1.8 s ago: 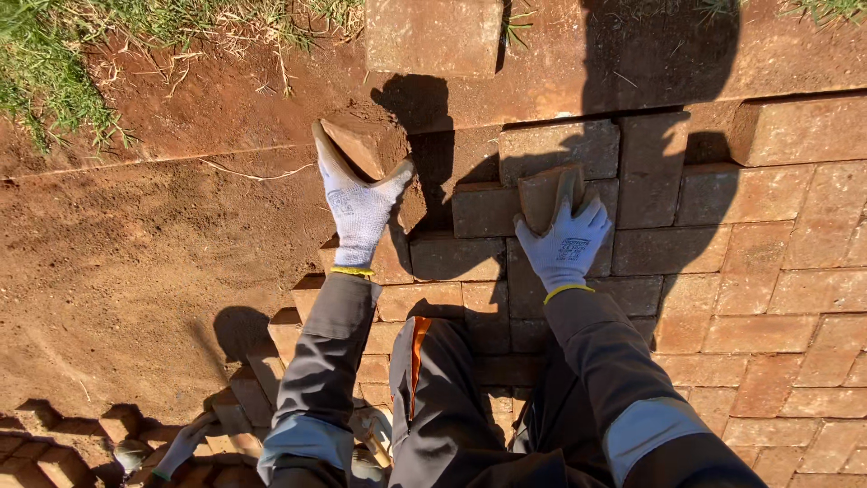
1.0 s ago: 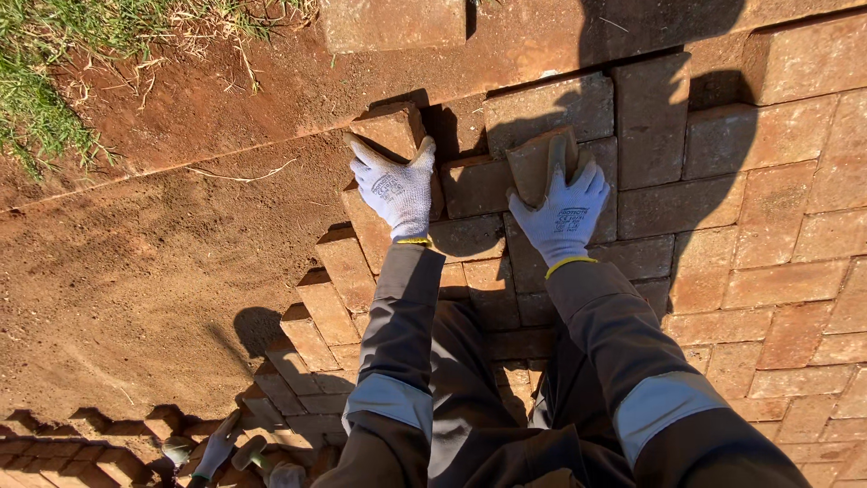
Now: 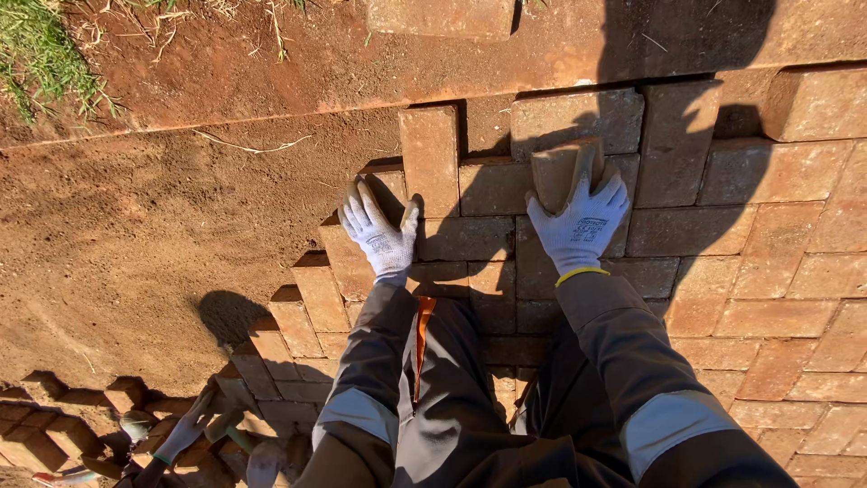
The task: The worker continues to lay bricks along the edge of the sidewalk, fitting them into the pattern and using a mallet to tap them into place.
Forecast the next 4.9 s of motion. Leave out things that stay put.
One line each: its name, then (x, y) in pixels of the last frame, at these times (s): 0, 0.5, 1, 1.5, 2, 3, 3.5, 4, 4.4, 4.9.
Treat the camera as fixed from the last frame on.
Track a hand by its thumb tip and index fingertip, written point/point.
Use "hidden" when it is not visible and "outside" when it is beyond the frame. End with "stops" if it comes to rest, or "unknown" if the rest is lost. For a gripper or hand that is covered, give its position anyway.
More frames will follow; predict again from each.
brown brick with a rough end: (565, 174) (463, 206) (426, 190) (416, 214) (414, 220) (416, 221) (422, 173) (416, 171) (414, 195) (412, 183)
left hand: (414, 210)/(359, 191) (408, 215)/(369, 193) (388, 214)/(371, 199) (369, 195)/(357, 177) (401, 142)/(411, 119) (364, 188)/(330, 174) (369, 191)/(337, 180) (338, 184)/(341, 177) (370, 186)/(335, 173) (368, 188)/(334, 175)
right hand: (524, 201)/(580, 175) (436, 223)/(495, 185) (405, 224)/(447, 180) (391, 237)/(422, 196) (381, 241)/(443, 197) (390, 249)/(423, 205) (401, 205)/(442, 176) (397, 199)/(437, 171) (389, 219)/(437, 184) (389, 211)/(445, 169)

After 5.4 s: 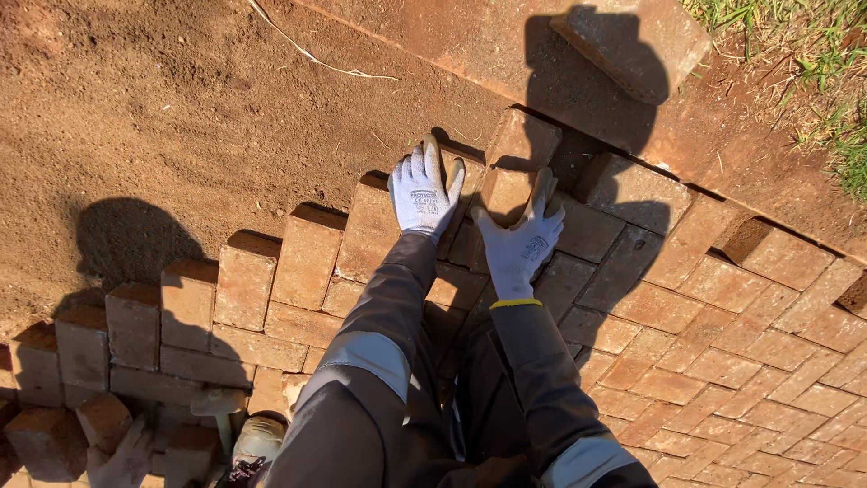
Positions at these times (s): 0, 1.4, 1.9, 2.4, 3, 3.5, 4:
brown brick with a rough end: (509, 197) (569, 252) (559, 249) stops
reddish-brown paving brick: (634, 41) (641, 41) (427, 220) (443, 231) (442, 227) (440, 229) (447, 227)
left hand: (461, 168)/(430, 139) (619, 74)/outside (445, 263)/(451, 187) (464, 266)/(467, 216) (463, 267)/(467, 210) (459, 263)/(465, 212) (473, 265)/(476, 197)
right hand: (476, 217)/(541, 194) (590, 225)/(612, 222) (581, 228)/(611, 227) (589, 229)/(617, 228) (590, 226)/(614, 225) stops

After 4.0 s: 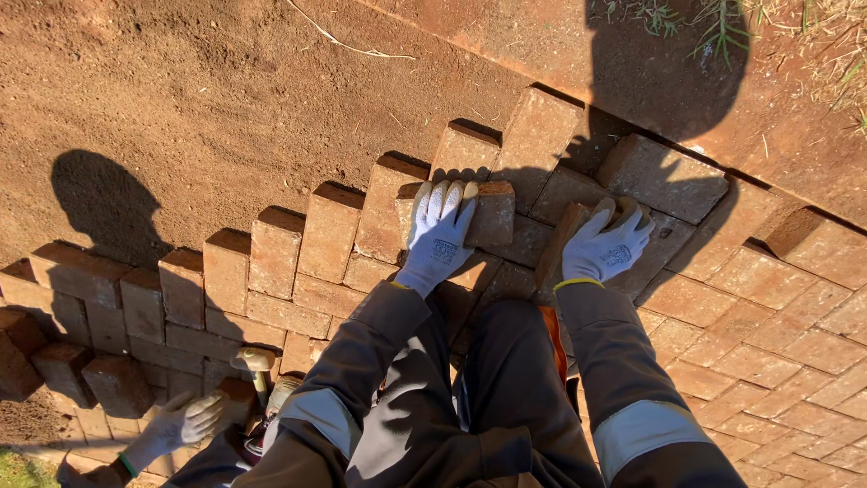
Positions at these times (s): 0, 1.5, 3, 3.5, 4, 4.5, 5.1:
brown brick with a rough end: (568, 241) (529, 205) (531, 225) (525, 209) stops
reddish-brown paving brick: (457, 213) (453, 189) (465, 192) (471, 182) (467, 187) (486, 107) (505, 109)
left hand: (477, 251)/(480, 185) (474, 201)/(420, 180) (473, 200)/(423, 179) (478, 199)/(431, 176) (488, 226)/(428, 189) (455, 167)/(455, 63) (450, 122)/(504, 69)
right hand: (610, 215)/(629, 216) (484, 233)/(550, 217) (492, 252)/(561, 222) (490, 233)/(539, 223) stops

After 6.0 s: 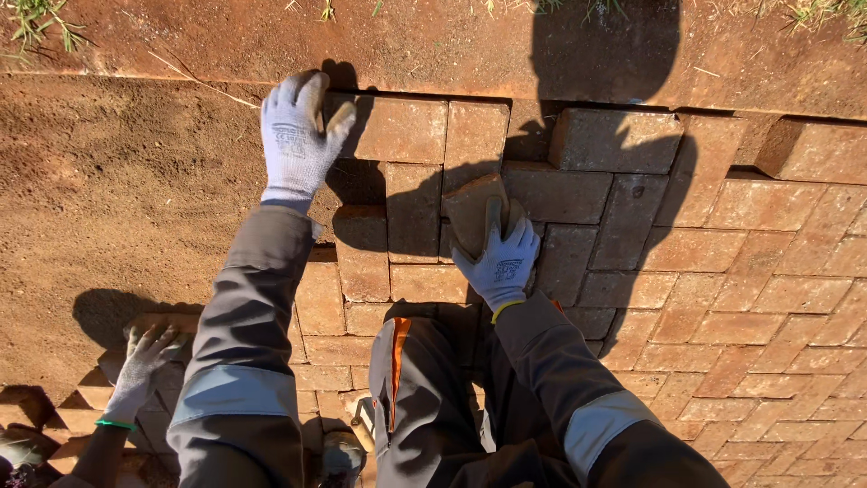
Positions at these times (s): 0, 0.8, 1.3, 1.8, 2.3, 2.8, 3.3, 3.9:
brown brick with a rough end: (475, 211) (475, 208) (467, 186) (420, 139) (416, 131) (403, 130) (427, 188) (420, 172)
left hand: (353, 111)/(323, 85) (373, 140)/(315, 116) (366, 136)/(320, 121) (348, 134)/(324, 117) (347, 136)/(328, 120) (351, 245)/(314, 233) (332, 146)/(323, 152) (352, 169)/(331, 160)
right hand: (455, 253)/(495, 206) (450, 247)/(492, 214) (449, 236)/(498, 192) (421, 173)/(458, 138) (391, 177)/(431, 134) (381, 179)/(424, 133) (409, 232)/(448, 178) (406, 199)/(442, 170)

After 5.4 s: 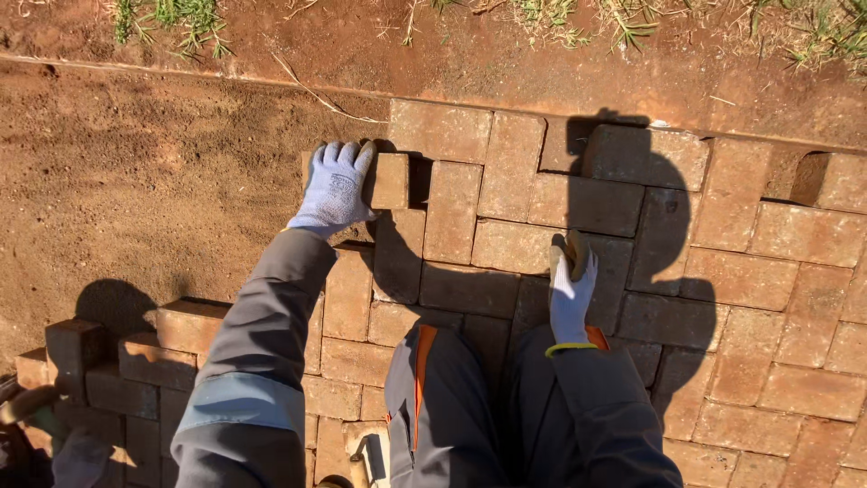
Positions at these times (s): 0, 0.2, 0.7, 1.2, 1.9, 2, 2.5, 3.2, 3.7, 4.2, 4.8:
brown brick with a rough end: (360, 180) (369, 180) (377, 172) (414, 130) outside stops
left hand: (375, 226)/(372, 152) (382, 224)/(375, 149) (404, 210)/(366, 145) (461, 129)/(415, 119) (478, 52)/(444, 3) (440, 150)/(400, 141) (429, 263)/(401, 227) (406, 208)/(393, 202) (476, 123)/(463, 101) (486, 166)/(465, 101) (488, 341)/(446, 310)
right hand: (558, 250)/(576, 238) (555, 254)/(571, 240) (559, 261)/(581, 246) (546, 254)/(569, 231) (547, 257)/(591, 233) (545, 252)/(588, 225) (556, 249)/(589, 224) (527, 235)/(571, 218) (530, 245)/(561, 220) (528, 241)/(554, 228) (547, 230)/(547, 244)

